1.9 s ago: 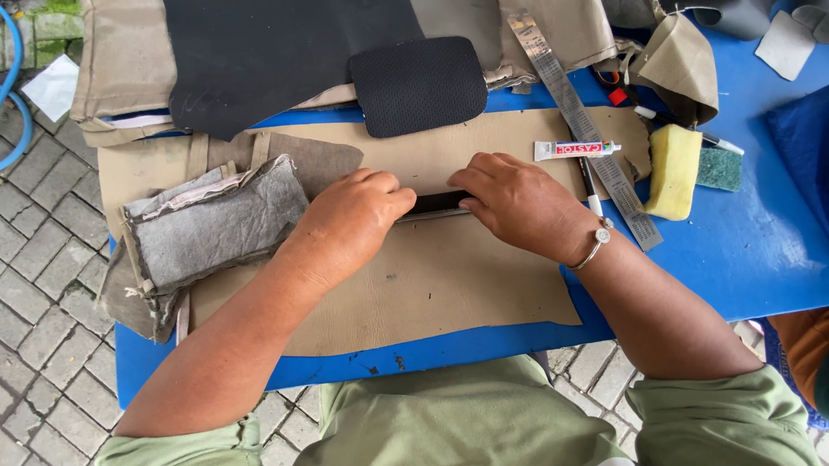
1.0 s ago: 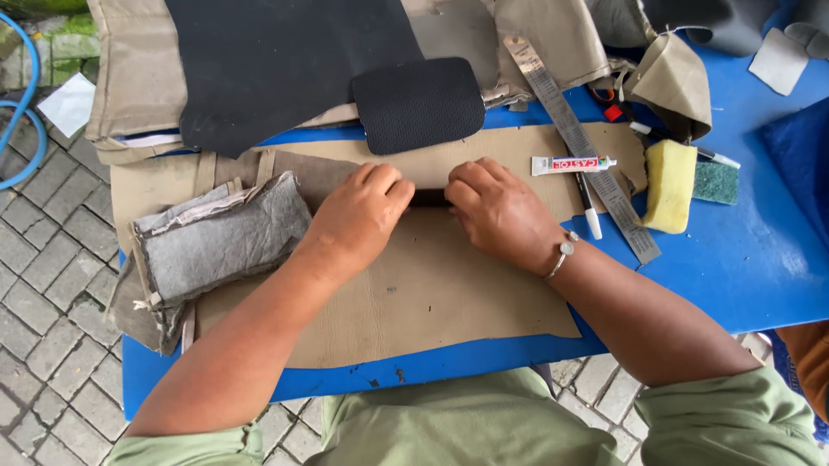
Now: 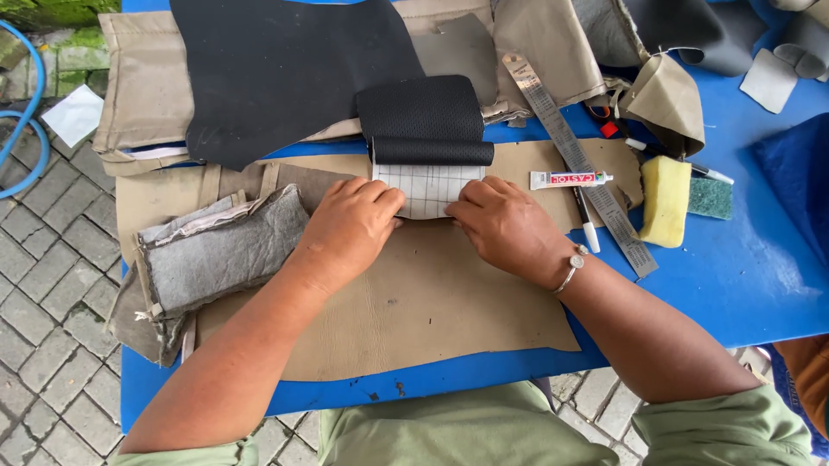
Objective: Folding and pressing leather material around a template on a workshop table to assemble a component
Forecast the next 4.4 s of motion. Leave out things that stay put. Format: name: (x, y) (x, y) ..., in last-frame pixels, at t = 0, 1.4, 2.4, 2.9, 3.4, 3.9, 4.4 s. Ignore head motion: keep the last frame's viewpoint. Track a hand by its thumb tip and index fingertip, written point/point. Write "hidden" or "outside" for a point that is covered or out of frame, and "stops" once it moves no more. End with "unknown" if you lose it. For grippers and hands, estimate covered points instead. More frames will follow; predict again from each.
black leather piece with white grid backing: (430, 180) (428, 191) (428, 183) (428, 184) (429, 186) (428, 191) (430, 203)
left hand: (394, 223)/(393, 210) (399, 232)/(389, 232) (399, 227)/(395, 218) (390, 235)/(383, 228) (393, 223)/(387, 225) (393, 231)/(390, 231) (396, 239)/(388, 246)
right hand: (457, 219)/(457, 213) (463, 237)/(468, 229) (464, 219)/(463, 215) (462, 225)/(469, 227) (463, 216)/(469, 214) (463, 222)/(471, 227) (463, 234)/(469, 239)

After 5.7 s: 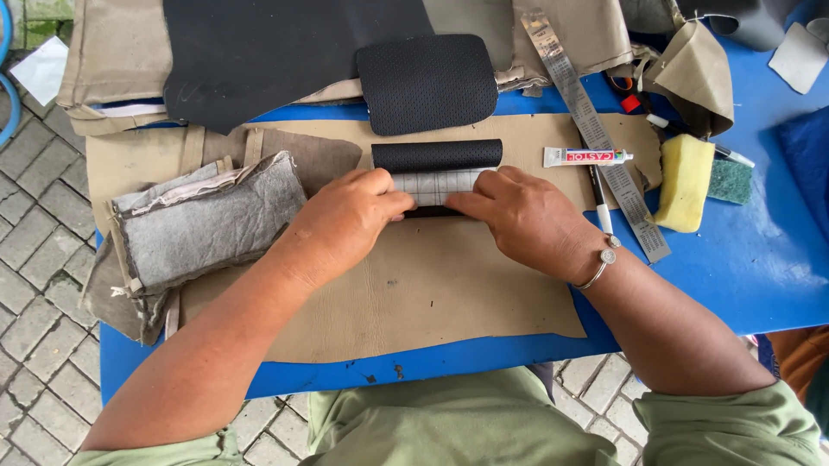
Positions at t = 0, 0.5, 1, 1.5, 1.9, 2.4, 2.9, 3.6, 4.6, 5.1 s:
black leather piece with white grid backing: (435, 179) (436, 180) (434, 175) (431, 157) stops
right hand: (476, 203)/(464, 205) (468, 209)/(459, 211) (466, 215)/(469, 215) (464, 207)/(467, 207) (463, 219)/(466, 208) (465, 209)/(469, 208) (464, 212)/(470, 200) (474, 201)/(476, 204) stops

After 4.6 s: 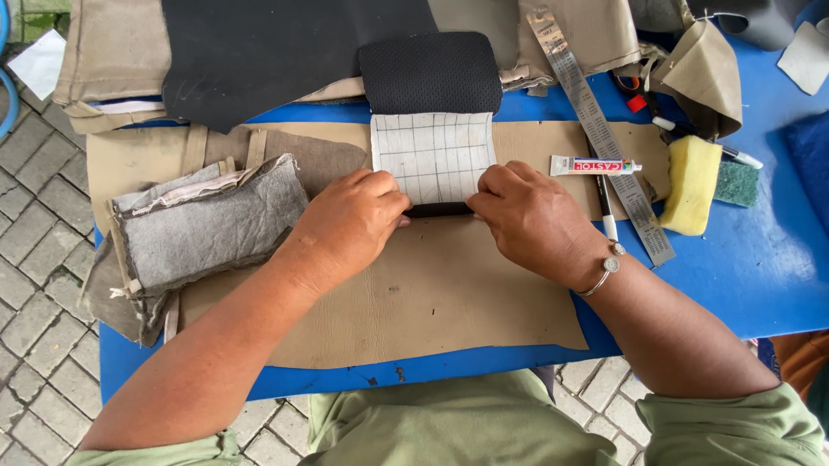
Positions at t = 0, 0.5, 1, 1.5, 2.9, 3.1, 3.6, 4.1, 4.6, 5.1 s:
black leather piece with white grid backing: (434, 159) (434, 158) (438, 170) (437, 167) (434, 176) (433, 172) (433, 186) (434, 187) (433, 184) (432, 191)
left hand: (401, 217)/(392, 216) (404, 214)/(392, 215) (394, 215)/(389, 219) (399, 207)/(388, 217) (396, 214)/(395, 217) (391, 211)/(387, 212) (390, 221)/(383, 225) (387, 215)/(383, 223) (384, 209)/(384, 211) (381, 211)/(383, 215)

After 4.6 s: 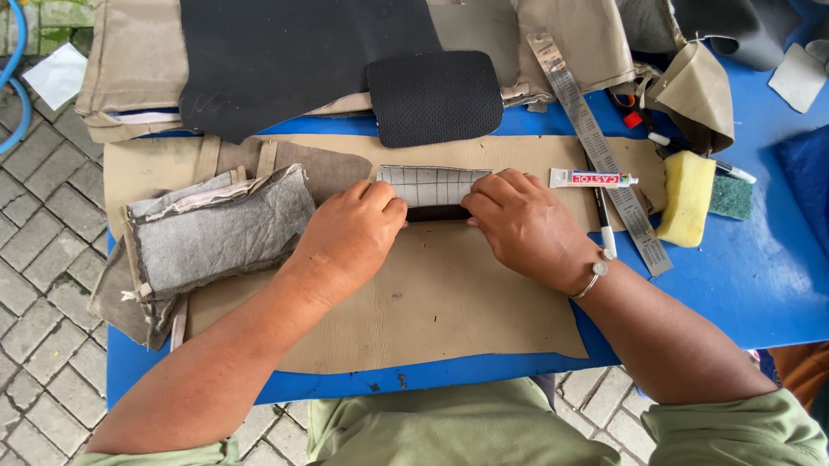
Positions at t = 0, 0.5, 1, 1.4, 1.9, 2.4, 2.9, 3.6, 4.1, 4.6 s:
left hand: (387, 217)/(387, 219) (385, 219)/(387, 222) (393, 220)/(389, 222) (387, 225)/(387, 226) (398, 216)/(396, 210) (386, 210)/(387, 208) (390, 209)/(385, 209) (388, 200)/(386, 196) (395, 204)/(397, 195) (395, 207)/(392, 194)
right hand: (471, 217)/(474, 207) (468, 216)/(475, 211) (465, 222)/(474, 211) (472, 215)/(480, 218) (476, 210)/(476, 209) (475, 208)/(474, 196) (477, 205)/(473, 200) (477, 198)/(472, 186) (481, 200)/(476, 191) (483, 192)/(474, 184)

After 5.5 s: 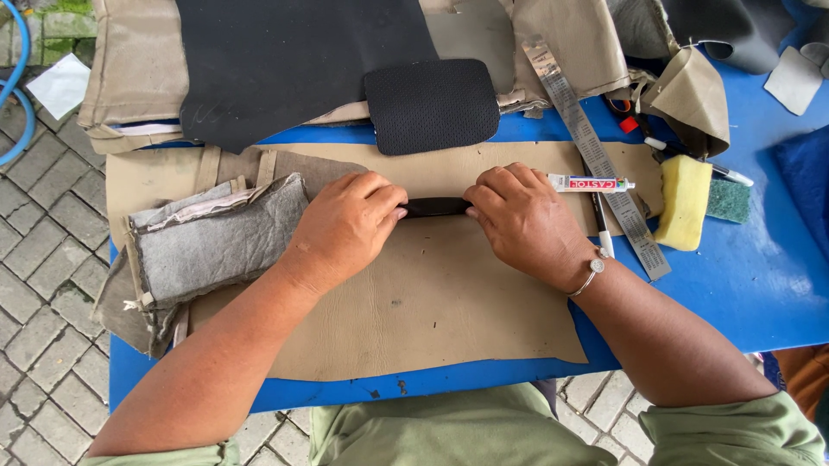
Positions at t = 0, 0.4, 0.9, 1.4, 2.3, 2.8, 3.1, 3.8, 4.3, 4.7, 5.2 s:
black leather piece with white grid backing: (435, 206) (435, 211) (438, 211) (439, 220) (441, 213) (440, 211) (439, 208) (440, 211) (438, 215) (439, 218) (439, 228)
left hand: (398, 212)/(399, 199) (396, 213)/(399, 202) (399, 204)/(393, 215) (415, 216)/(408, 211) (411, 200)/(403, 200) (402, 194)/(401, 194) (397, 190)/(397, 192) (397, 199)/(394, 209) (404, 200)/(396, 198) (407, 203)/(397, 207) (398, 211)/(391, 225)
right hand: (468, 208)/(473, 197) (472, 210)/(476, 203) (475, 201)/(479, 210) (467, 220)/(471, 212) (472, 195)/(481, 197) (472, 189)/(478, 191) (474, 186)/(482, 190) (476, 191)/(479, 202) (471, 192)/(472, 188) (468, 195)/(477, 198) (478, 206)/(478, 211)

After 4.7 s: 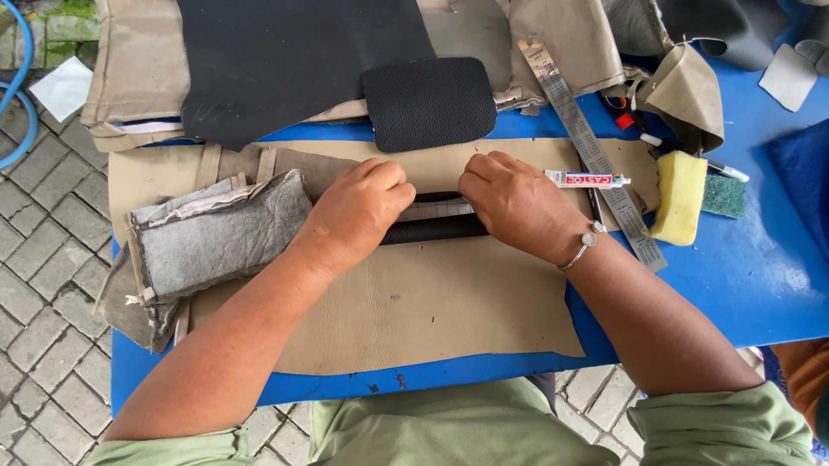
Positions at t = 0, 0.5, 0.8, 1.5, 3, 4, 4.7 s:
black leather piece with white grid backing: (437, 215) (436, 224) (435, 226) (436, 227) (434, 227) (436, 237) (441, 244)
left hand: (404, 200)/(395, 204) (396, 208)/(389, 222) (400, 201)/(391, 212) (398, 204)/(388, 221) (398, 211)/(396, 214) (396, 214)/(398, 228) (401, 222)/(398, 229)
right hand: (465, 191)/(473, 195) (474, 202)/(474, 207) (465, 202)/(467, 194) (466, 205)/(472, 211) (462, 209)/(466, 206) (464, 223)/(467, 223) (465, 235)/(465, 226)

